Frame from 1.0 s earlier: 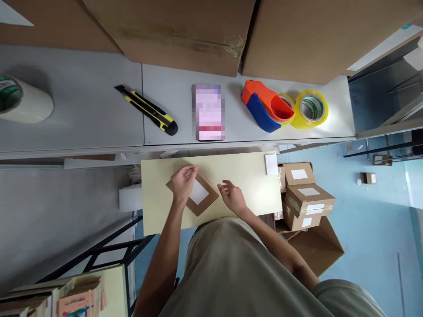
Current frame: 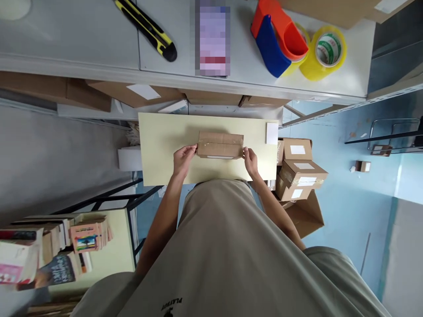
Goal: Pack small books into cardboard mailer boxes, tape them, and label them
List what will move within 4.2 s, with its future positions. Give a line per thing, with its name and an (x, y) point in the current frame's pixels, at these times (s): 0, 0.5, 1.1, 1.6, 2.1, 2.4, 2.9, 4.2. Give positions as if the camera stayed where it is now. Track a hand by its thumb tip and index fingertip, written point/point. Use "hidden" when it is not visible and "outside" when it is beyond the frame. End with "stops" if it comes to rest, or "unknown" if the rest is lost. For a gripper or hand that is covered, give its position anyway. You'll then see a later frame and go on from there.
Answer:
small cardboard mailer box: (220, 145) (218, 153) (219, 152) (222, 156) stops
left hand: (197, 146)/(195, 147) (198, 151)/(194, 155) (201, 153)/(198, 155) (218, 170)/(219, 161) (237, 173)/(235, 163) (246, 170)/(244, 160) (257, 178)/(255, 164) (203, 152)/(205, 149)

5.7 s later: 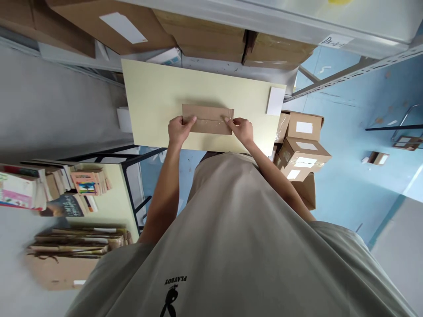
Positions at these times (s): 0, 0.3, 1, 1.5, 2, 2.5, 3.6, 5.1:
small cardboard mailer box: (208, 119) (211, 118) (228, 113) stops
white adhesive label: (276, 100) (276, 100) (276, 100) (276, 100) (277, 99) (280, 93) (280, 90) (190, 118)
left hand: (196, 117)/(187, 124) (196, 116)/(189, 125) (208, 128)/(207, 118) (228, 109)/(223, 96) (260, 109)/(263, 97) (269, 114)/(270, 100) (272, 118)/(270, 96) (183, 134)/(183, 134)

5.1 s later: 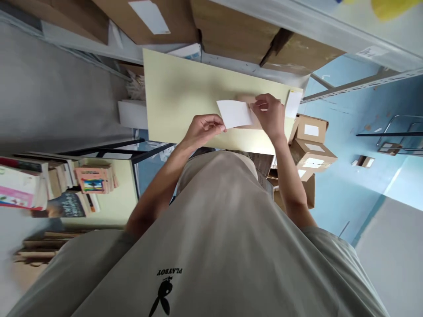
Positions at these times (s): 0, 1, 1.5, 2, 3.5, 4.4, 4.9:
white adhesive label: (235, 114) (163, 124) (173, 125) (208, 124) (248, 132) (252, 115) (251, 115)
white label backing paper: hidden (163, 124) (123, 101) hidden hidden hidden hidden
left hand: (226, 128)/(223, 129) (166, 136)/(168, 136) (111, 93)/(100, 101) unknown
right hand: (248, 100)/(251, 105) (176, 135)/(174, 137) (181, 131)/(190, 135) (214, 118)/(222, 132) (260, 147)/(257, 150) (264, 114)/(264, 118) (264, 114)/(261, 119)

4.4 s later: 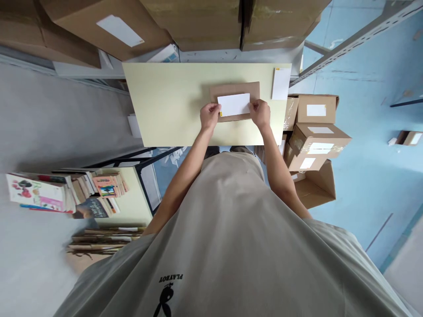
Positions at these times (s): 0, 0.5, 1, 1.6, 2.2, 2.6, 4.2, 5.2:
small cardboard mailer box: (235, 100) (235, 100) (235, 100) (235, 100) (235, 100) (235, 100) (233, 102) (276, 169)
white adhesive label: (234, 105) (234, 105) (234, 104) (235, 104) (233, 103) (233, 104) (230, 104) (286, 162)
left hand: (223, 102)/(220, 107) (220, 105)/(220, 108) (220, 105)/(221, 108) (221, 104)/(221, 107) (221, 104)/(221, 106) (221, 104)/(221, 106) (221, 116)/(215, 104) (262, 166)/(269, 154)
right hand: (247, 102)/(249, 106) (248, 102)/(247, 107) (249, 109)/(252, 105) (245, 95)/(250, 100) (239, 98)/(240, 102) (234, 93)/(241, 100) (220, 111)/(230, 102) (279, 187)/(278, 182)

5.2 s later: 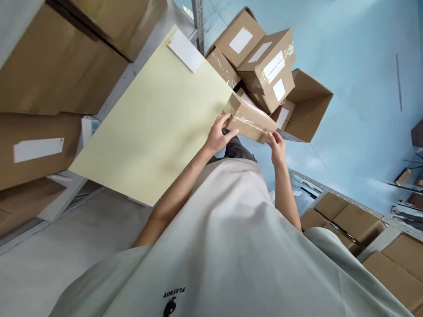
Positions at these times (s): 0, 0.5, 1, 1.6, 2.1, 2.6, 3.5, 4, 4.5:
small cardboard mailer box: (250, 120) (261, 105) (252, 95) stops
small pink book with tree cover: (160, 253) (160, 253) (160, 253) (160, 253) (160, 253) (160, 253) (162, 250) (164, 244) (152, 234)
left hand: (238, 130)/(233, 114) (264, 110)/(258, 95) (259, 102)/(257, 93) (206, 145)/(196, 140) (186, 231)/(181, 223) (187, 259)/(183, 256) (170, 247)/(160, 251) (169, 244)/(167, 242) (161, 239)/(163, 229)
right hand: (269, 132)/(267, 129) (273, 114)/(272, 117) (258, 101)/(259, 101) (219, 97)/(215, 93) (176, 205)/(171, 193) (170, 261)/(169, 245) (169, 247)/(170, 246) (166, 248)/(166, 243) unknown

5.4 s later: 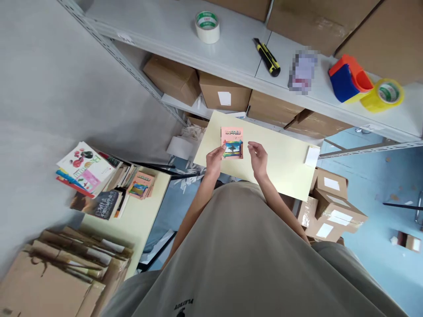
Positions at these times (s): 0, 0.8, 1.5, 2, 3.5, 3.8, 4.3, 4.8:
small pink book with tree cover: (232, 144) (238, 143) (211, 145) (206, 153) (228, 139) (228, 142) (230, 150) (228, 149)
left hand: (226, 145)/(228, 150) (230, 149)/(228, 148) (212, 160)/(204, 150) (197, 169)/(200, 167) (230, 148)/(226, 139) (220, 146)/(218, 143) (220, 148)/(215, 154) (220, 153)/(218, 150)
right hand: (244, 145)/(245, 144) (243, 141)/(240, 145) (214, 151)/(216, 155) (211, 154)/(211, 148) (239, 141)/(235, 139) (243, 141)/(239, 138) (242, 148)/(242, 152) (244, 147)/(238, 149)

